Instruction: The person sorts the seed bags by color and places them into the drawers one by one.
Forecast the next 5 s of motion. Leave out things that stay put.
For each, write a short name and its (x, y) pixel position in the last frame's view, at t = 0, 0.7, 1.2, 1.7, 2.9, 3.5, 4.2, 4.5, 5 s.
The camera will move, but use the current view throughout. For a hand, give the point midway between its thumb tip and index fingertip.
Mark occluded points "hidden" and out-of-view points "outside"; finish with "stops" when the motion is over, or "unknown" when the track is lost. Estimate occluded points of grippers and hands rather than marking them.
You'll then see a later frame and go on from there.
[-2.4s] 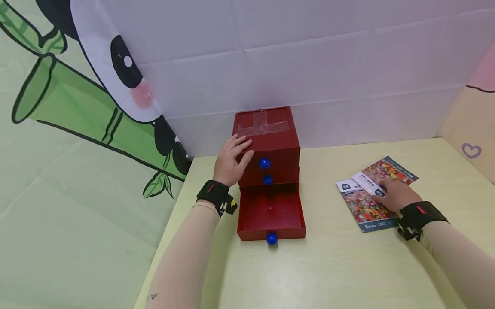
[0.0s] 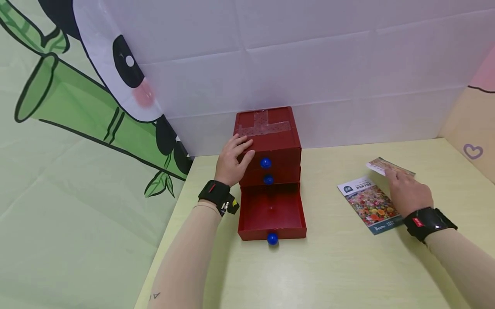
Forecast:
flower seed packet: (391, 168) (350, 179) (335, 194) (330, 204) (327, 206) (327, 206) (330, 205) (334, 202) (339, 201)
right hand: (382, 179) (350, 190) (340, 203) (335, 216) (336, 211) (337, 218) (338, 220) (342, 213) (348, 197)

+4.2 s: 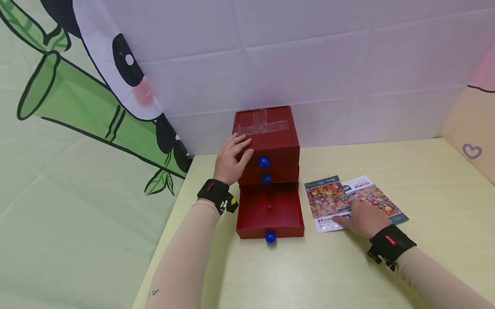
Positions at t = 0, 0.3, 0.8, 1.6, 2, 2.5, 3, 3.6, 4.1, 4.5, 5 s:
flower seed packet: (328, 203) (332, 199) (337, 198) (346, 201) (353, 203) (356, 202) (346, 202) (325, 205) (312, 200) (304, 200) (297, 203)
right hand: (336, 217) (340, 210) (346, 194) (355, 191) (363, 189) (367, 185) (360, 183) (335, 182) (318, 179) (306, 179) (297, 182)

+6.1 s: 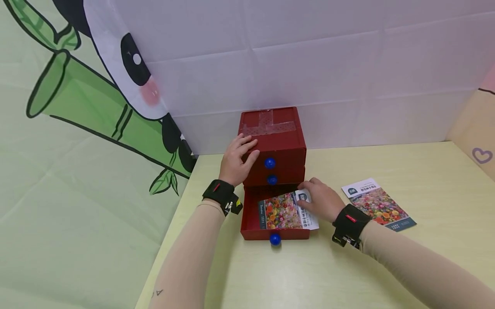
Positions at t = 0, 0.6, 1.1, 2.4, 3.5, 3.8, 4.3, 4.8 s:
flower seed packet: (287, 211) (278, 212) stops
flower seed packet: (378, 204) (378, 204) (378, 204) (378, 204) (379, 206) (373, 215) (358, 216) (348, 220)
right hand: (290, 195) (282, 198) (281, 201) (294, 199) (374, 215) (370, 220) (360, 221) (355, 224)

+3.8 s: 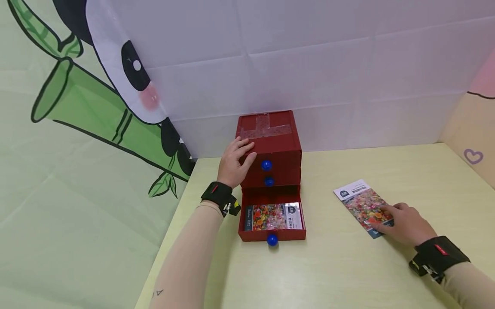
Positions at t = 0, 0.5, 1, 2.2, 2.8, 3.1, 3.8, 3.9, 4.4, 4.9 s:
flower seed packet: (366, 207) (354, 209) (344, 213) (338, 210) (339, 209) (341, 208) (347, 200) (347, 197) (349, 180) (345, 172)
right hand: (366, 216) (356, 217) (351, 220) (342, 215) (341, 210) (344, 201) (352, 182) (352, 180) (353, 164) (346, 157)

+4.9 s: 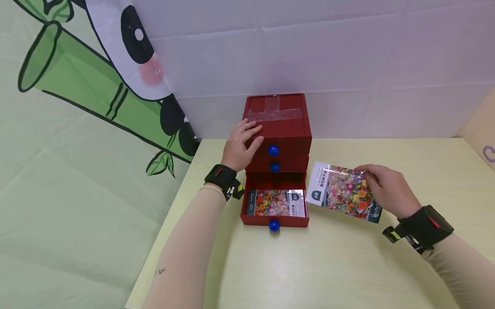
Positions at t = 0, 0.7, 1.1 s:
flower seed packet: (345, 191) (326, 188) (316, 192)
right hand: (351, 172) (326, 169) (315, 171)

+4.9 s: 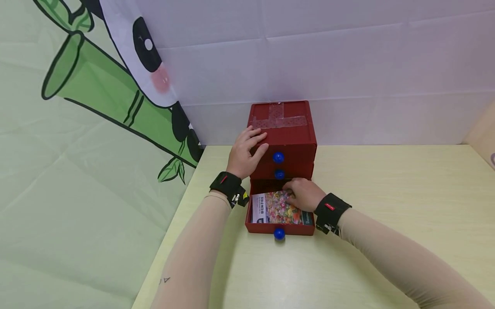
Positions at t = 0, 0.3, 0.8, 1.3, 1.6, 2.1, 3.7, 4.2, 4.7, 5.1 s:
flower seed packet: (282, 208) (278, 209) (272, 213) (271, 215) (280, 209) stops
red drawer with blue knob: (280, 211) (280, 211) (280, 211) (280, 211) (280, 211) (279, 213) (280, 203) (280, 203) (281, 200) (280, 194)
right hand: (277, 195) (277, 198) (277, 204) (278, 204) (290, 214) (302, 233) (302, 211) (302, 211) (303, 207) (302, 199)

